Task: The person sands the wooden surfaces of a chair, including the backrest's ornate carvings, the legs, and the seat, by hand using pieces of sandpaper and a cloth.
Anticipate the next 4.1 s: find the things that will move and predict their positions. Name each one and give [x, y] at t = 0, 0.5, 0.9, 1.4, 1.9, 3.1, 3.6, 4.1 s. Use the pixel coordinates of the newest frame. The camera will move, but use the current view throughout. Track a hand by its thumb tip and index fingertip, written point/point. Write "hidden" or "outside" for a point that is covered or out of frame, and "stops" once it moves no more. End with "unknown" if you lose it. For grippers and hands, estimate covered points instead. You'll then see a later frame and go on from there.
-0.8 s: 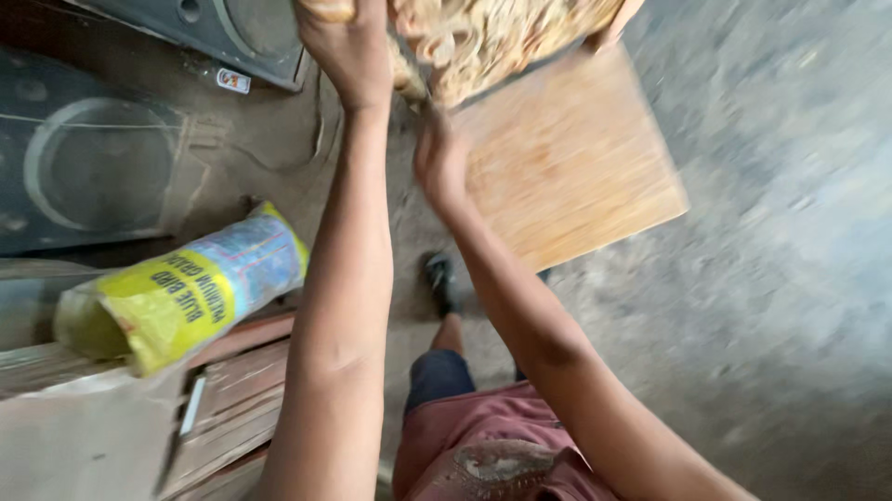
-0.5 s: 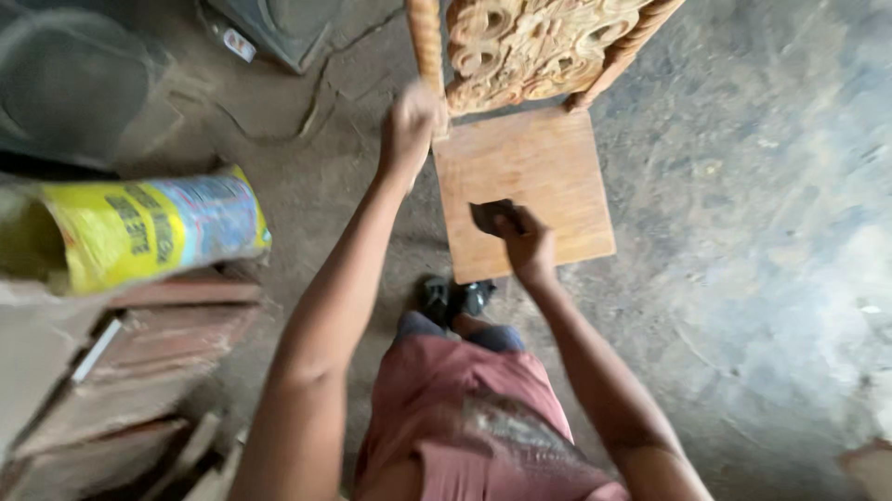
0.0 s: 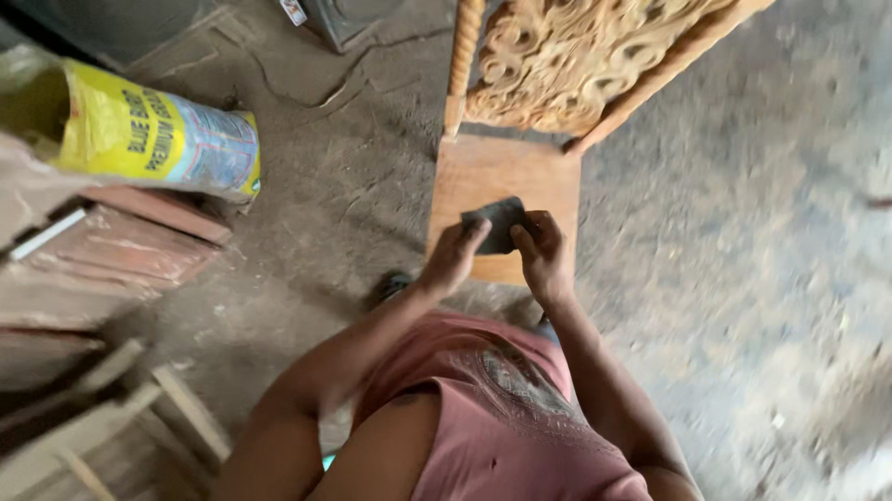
dark folded sandpaper piece: [495, 225] [653, 218] [511, 181] [596, 113] [597, 122] [716, 24] [710, 42] [699, 50]
left hand: [489, 222]/[498, 231] [649, 224]/[652, 214] [526, 183]/[529, 176] [602, 113]/[583, 111] [571, 131]/[556, 132] [722, 46]/[720, 29] [719, 53]/[720, 33] [705, 53]/[709, 33]
right hand: [518, 224]/[518, 221] [740, 209]/[742, 205] outside outside [716, 19]/[710, 2] unknown

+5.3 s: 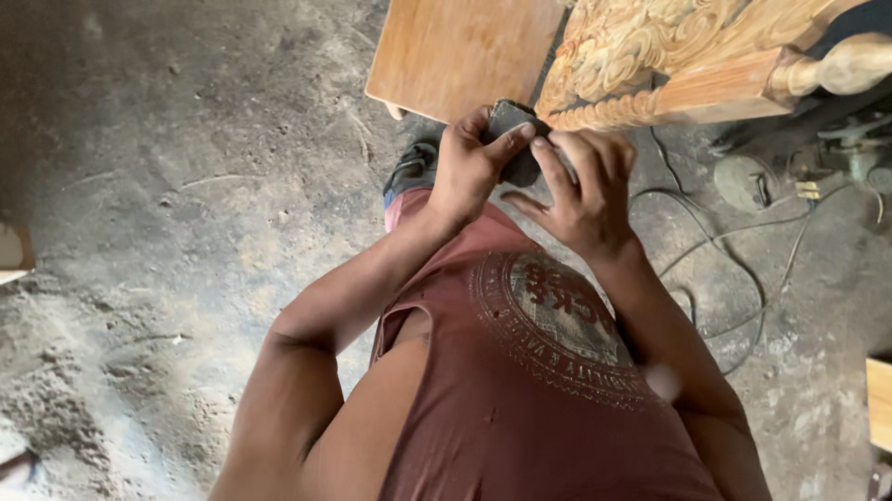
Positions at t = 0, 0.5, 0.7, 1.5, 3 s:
dark folded sandpaper piece: [516, 141] [511, 125] [486, 98] [427, 39] outside
left hand: [522, 125]/[524, 127] [495, 151]/[531, 106] [477, 133]/[493, 59] [428, 61]/[451, 21] outside
right hand: [511, 189]/[541, 142] [533, 145]/[522, 141] [501, 115]/[498, 126] [475, 74]/[496, 57] outside

